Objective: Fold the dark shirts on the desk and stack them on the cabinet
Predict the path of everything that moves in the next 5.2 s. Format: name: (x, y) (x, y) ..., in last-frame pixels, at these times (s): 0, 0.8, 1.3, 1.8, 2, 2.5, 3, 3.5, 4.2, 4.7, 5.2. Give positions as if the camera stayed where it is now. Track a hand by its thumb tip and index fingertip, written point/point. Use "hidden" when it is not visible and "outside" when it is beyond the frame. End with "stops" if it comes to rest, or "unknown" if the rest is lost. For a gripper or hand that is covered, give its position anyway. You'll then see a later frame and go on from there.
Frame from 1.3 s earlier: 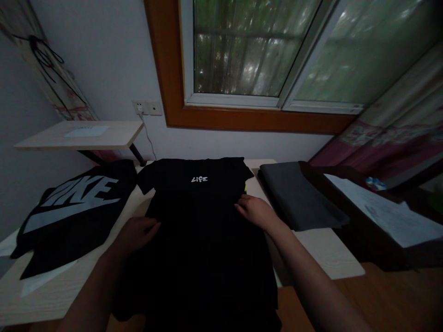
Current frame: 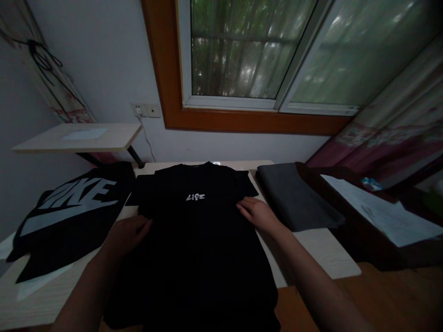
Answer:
black T-shirt with small white LIFE print: (196, 243) (193, 255) (193, 255) (193, 253) (193, 252) (192, 248) (195, 241) (197, 242) (194, 249) stops
left hand: (150, 223)/(148, 229) (165, 210)/(167, 203) (162, 202)/(160, 193) (175, 190)/(175, 184) (173, 185)/(178, 178) (170, 178)/(174, 174) (174, 176)/(177, 167) (171, 185)/(172, 178) (158, 192)/(159, 183) (150, 195)/(151, 185) (176, 189)/(175, 180)
right hand: (239, 207)/(237, 208) (241, 194)/(238, 193) (258, 203)/(256, 205) (207, 185)/(203, 183) (203, 182)/(197, 180) (211, 177)/(208, 170) (218, 173)/(214, 164) (222, 176)/(221, 169) (236, 189)/(237, 180) (222, 191)/(220, 183) (219, 186)/(217, 178)

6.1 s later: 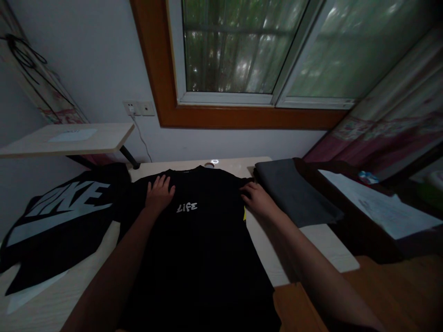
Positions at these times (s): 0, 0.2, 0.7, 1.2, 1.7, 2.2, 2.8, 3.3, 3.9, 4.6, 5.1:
black T-shirt with small white LIFE print: (190, 250) (192, 248) (193, 246) (191, 244) stops
left hand: (173, 187)/(170, 178) (175, 187)/(172, 179) (181, 195)/(184, 188) (171, 189)/(174, 182) (166, 185)/(168, 180) (224, 192)/(227, 190) (230, 187)/(230, 189) (231, 187)/(231, 189) (231, 193)/(235, 194) (232, 194)/(234, 185) (238, 220)/(243, 210)
right hand: (243, 195)/(240, 190) (243, 190)/(239, 184) (245, 188)/(241, 185) (239, 200)/(238, 199) (235, 207)/(238, 206) (235, 213)/(240, 215) (236, 211)/(239, 213) (236, 201)/(237, 202) (240, 203)/(236, 200) (245, 198)/(242, 191) (248, 190)/(244, 187)

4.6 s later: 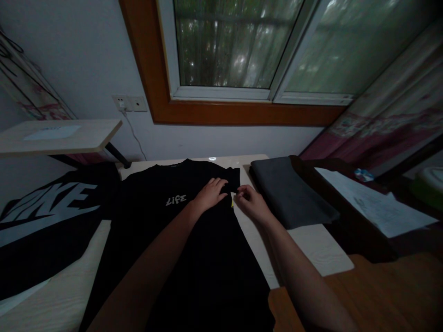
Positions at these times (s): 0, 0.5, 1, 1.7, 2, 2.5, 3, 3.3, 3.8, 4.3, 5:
left hand: (226, 194)/(229, 185) (232, 222)/(238, 210) (236, 231)/(243, 216) (202, 201)/(206, 192) (199, 193)/(202, 189) (200, 183)/(194, 177) (192, 186)/(191, 174) (193, 187)/(197, 181) (214, 185)/(216, 175) (214, 179)/(213, 169) (207, 178)/(206, 168)
right hand: (239, 198)/(237, 191) (243, 190)/(239, 187) (240, 181)/(239, 177) (232, 171)/(235, 168) (224, 161)/(223, 156) (221, 186)/(217, 181) (231, 201)/(225, 192) (229, 201)/(221, 192) (226, 204)/(221, 201) (225, 207)/(223, 206) (224, 208)/(221, 212)

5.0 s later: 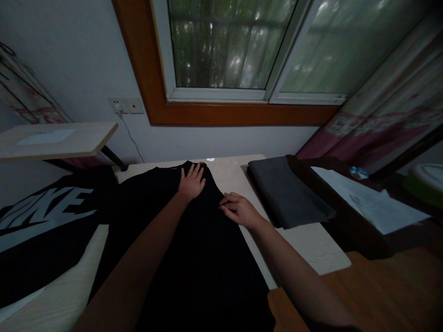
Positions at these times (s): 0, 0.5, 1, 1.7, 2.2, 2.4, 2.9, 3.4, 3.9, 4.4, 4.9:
black T-shirt with small white LIFE print: (181, 246) (188, 252) (189, 253) (189, 255) stops
left hand: (205, 180)/(204, 169) (165, 198)/(165, 186) (166, 197)/(165, 185) (174, 209)/(175, 196) (160, 195)/(159, 184) (144, 192)/(145, 182) (122, 201)/(116, 185) (111, 201)/(104, 188) (116, 195)/(104, 176) (136, 225)/(145, 209) (122, 234)/(126, 215)
right hand: (222, 209)/(220, 213) (224, 203)/(229, 211) (200, 191)/(204, 179) (211, 191)/(214, 180) (211, 190)/(215, 179) (211, 191)/(215, 179) (211, 190)/(215, 179) (212, 190)/(215, 179) stops

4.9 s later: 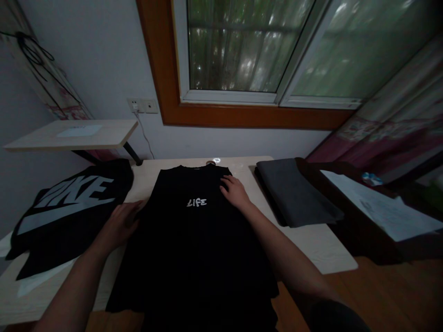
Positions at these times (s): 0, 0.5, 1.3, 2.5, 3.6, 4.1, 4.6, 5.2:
black T-shirt with small white LIFE print: (196, 247) (195, 247) (195, 247) (196, 246) (197, 246) (197, 241) (197, 238) (198, 237)
left hand: (138, 220)/(142, 204) (137, 219)/(142, 214) (136, 219)/(143, 214) (171, 189)/(175, 178) (178, 186)/(177, 177) (179, 182)/(176, 173) (179, 178)/(176, 169) (179, 176)/(177, 167)
right hand: (222, 186)/(221, 179) (178, 196)/(180, 182) (183, 198)/(180, 184) (163, 237)/(157, 224) (217, 185)/(221, 174) (216, 180)/(221, 171) (216, 176)/(221, 167) (217, 173)/(222, 165)

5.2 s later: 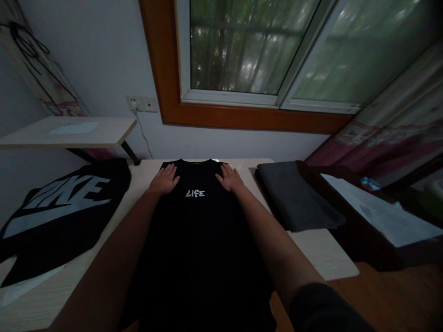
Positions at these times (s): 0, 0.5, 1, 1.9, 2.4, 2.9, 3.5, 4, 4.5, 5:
black T-shirt with small white LIFE print: (196, 241) (195, 241) (195, 241) (194, 240) (194, 240) (193, 241) (193, 241) (193, 240) (192, 231) (192, 232)
left hand: (178, 177)/(176, 168) (178, 177)/(177, 167) (179, 179)/(178, 169) (175, 178)/(177, 169) (155, 204)/(160, 192) (145, 217)/(152, 203) (138, 209)/(143, 201) (139, 205)/(146, 200) (143, 192)/(148, 189) (144, 193)/(151, 185)
right hand: (217, 174)/(222, 167) (217, 174)/(222, 166) (217, 176)/(223, 168) (232, 199)/(232, 187) (237, 207)/(234, 194) (244, 210)/(238, 199) (245, 201)/(241, 198) (244, 198)/(240, 196) (239, 185)/(236, 183) (241, 186)/(236, 182)

